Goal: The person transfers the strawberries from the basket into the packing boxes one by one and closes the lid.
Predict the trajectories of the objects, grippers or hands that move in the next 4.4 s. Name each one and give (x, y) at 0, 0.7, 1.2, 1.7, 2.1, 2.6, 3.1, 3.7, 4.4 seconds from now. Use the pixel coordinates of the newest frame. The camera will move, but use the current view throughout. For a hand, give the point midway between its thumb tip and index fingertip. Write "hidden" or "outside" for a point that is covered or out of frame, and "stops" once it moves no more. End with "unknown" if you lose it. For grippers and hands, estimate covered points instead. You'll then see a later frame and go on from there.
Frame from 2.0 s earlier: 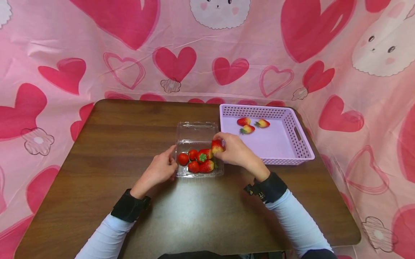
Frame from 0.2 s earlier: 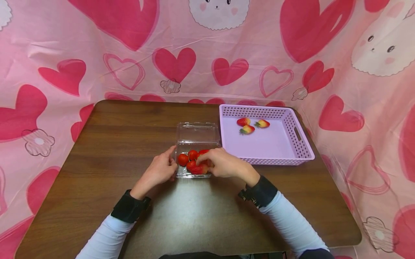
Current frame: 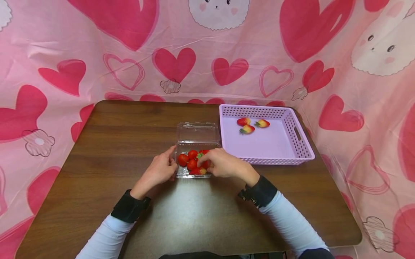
right hand: (202, 171) (202, 172) (204, 169) (204, 155) (218, 140) (235, 130) (241, 130) (244, 130) (245, 131)

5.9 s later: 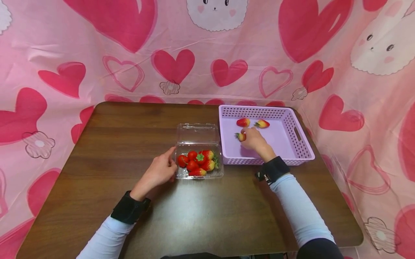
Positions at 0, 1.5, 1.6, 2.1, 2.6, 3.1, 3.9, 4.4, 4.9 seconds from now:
red and yellow strawberry: (243, 137) (237, 136) (236, 136) (231, 138) (228, 139) (224, 142) (217, 149) (212, 155) (209, 162)
right hand: (242, 138) (236, 138) (235, 137) (231, 138) (226, 140) (221, 143) (214, 152) (209, 158) (206, 165)

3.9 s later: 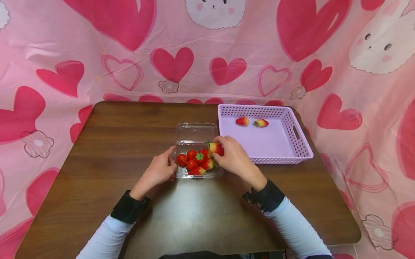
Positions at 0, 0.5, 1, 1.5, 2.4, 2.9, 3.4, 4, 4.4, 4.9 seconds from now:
red and yellow strawberry: (216, 148) (212, 154) (208, 161) (207, 164) (208, 165) (208, 168) stops
right hand: (213, 151) (208, 157) (205, 164) (205, 167) (205, 168) (206, 168) (206, 168) (207, 165) (208, 163) (213, 154)

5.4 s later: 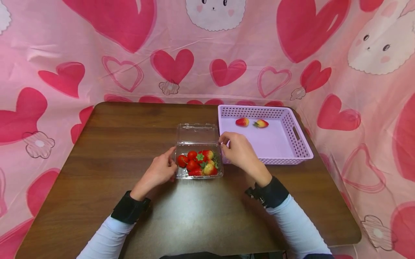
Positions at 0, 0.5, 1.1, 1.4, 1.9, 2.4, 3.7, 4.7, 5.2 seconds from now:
right hand: (221, 145) (231, 135) (237, 128) (238, 126) (241, 123) (246, 121) (248, 116) (247, 118) (244, 121)

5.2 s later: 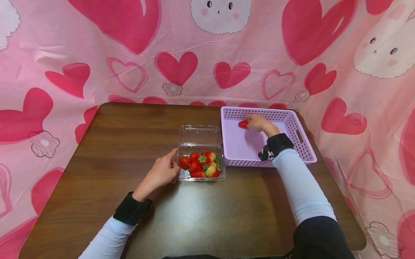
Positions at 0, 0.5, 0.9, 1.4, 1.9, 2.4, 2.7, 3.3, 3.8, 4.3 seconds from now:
red and yellow strawberry: (244, 124) (245, 124) (243, 128) (242, 130) (242, 131) (243, 130) (244, 132) stops
right hand: (247, 123) (246, 124) (245, 129) (244, 132) stops

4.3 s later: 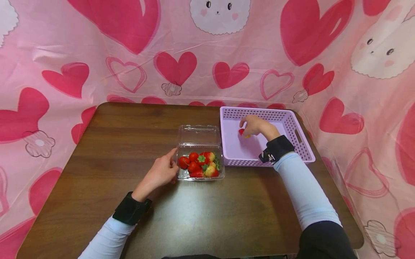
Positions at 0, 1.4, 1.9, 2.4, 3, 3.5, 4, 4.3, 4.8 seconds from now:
red and yellow strawberry: (244, 133) (241, 136) (238, 137) (233, 139) (230, 140) (223, 142) (216, 146) (212, 149) (202, 157)
right hand: (242, 132) (239, 136) (236, 137) (232, 140) (228, 140) (221, 143) (214, 148) (208, 151) (198, 159)

